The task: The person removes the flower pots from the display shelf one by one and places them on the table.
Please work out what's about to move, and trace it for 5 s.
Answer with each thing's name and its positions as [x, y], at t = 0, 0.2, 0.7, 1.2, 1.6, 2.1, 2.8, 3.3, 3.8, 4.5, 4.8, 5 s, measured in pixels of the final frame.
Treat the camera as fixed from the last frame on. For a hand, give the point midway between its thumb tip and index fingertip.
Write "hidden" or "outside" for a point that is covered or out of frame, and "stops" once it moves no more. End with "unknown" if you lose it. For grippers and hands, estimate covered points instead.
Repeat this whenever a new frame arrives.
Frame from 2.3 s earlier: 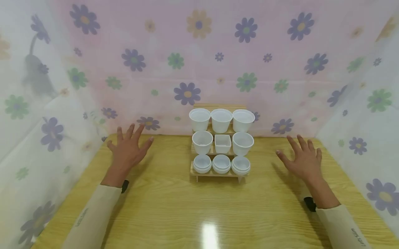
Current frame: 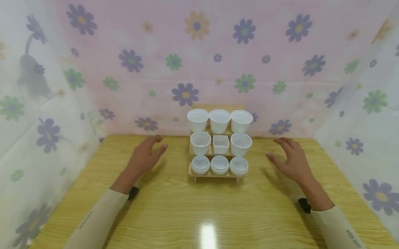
left hand: [161, 141] [163, 144] [169, 146] [176, 151] [179, 153] [181, 154] [185, 157] [187, 161] stops
right hand: [266, 148] [265, 148] [260, 150] [256, 152] [254, 154] [248, 159] [241, 165] [238, 168] stops

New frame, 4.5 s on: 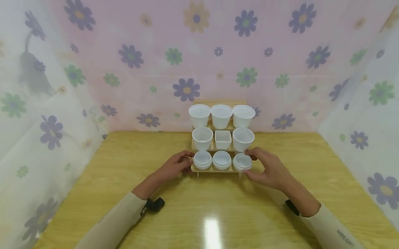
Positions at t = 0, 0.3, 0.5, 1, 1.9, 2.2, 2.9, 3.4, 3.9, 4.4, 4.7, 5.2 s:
small round white ribbed pot: [243, 163] [242, 163] [242, 163] [243, 163] [244, 162] [244, 163] [242, 165] [237, 168] [233, 173] [225, 178] [222, 181] [215, 185]
right hand: [240, 163] [240, 164] [239, 165] [240, 165] [240, 164] [240, 164] [238, 165] [235, 169] [230, 173] [222, 179] [218, 182] [212, 187]

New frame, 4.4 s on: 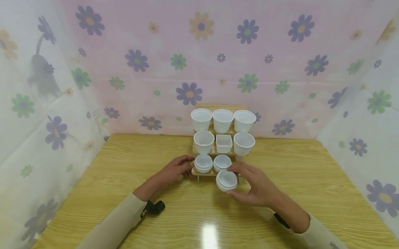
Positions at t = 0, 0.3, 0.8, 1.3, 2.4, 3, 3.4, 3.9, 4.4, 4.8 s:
small round white ribbed pot: [226, 181] [223, 184] [217, 187] [211, 189] [205, 191] stops
right hand: [223, 182] [219, 185] [213, 189] [208, 190] [201, 192] [200, 192] [198, 191] [200, 191] [206, 189] [215, 178]

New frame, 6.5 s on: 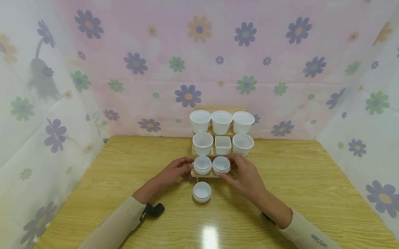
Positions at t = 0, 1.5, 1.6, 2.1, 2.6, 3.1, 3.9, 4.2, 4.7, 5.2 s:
small round white ribbed pot: [221, 165] [224, 169] [224, 170] [225, 171] [225, 175] [225, 179] [224, 185] [223, 188] [223, 191] [223, 191]
right hand: [218, 167] [219, 170] [219, 171] [219, 173] [220, 176] [219, 181] [219, 187] [219, 189] [218, 192] [218, 193]

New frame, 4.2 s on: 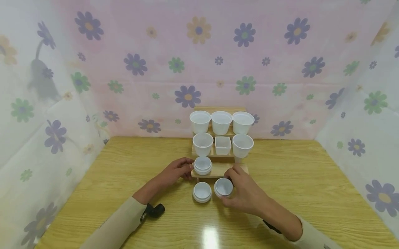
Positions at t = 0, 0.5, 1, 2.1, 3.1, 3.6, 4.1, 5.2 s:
right hand: [219, 189] [218, 192] [218, 194] [218, 192] [217, 185] [216, 179] [214, 174] [203, 167]

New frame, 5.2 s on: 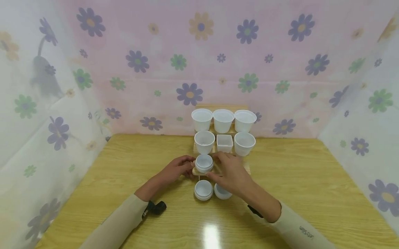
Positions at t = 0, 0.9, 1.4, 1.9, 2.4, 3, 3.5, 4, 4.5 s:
small round white ribbed pot: [204, 163] [204, 163] [204, 164] [206, 164] [209, 165] [213, 167] [222, 167] [231, 169] [235, 172]
right hand: [205, 165] [202, 165] [200, 164] [202, 165] [204, 166] [208, 169] [218, 169] [226, 171] [230, 173]

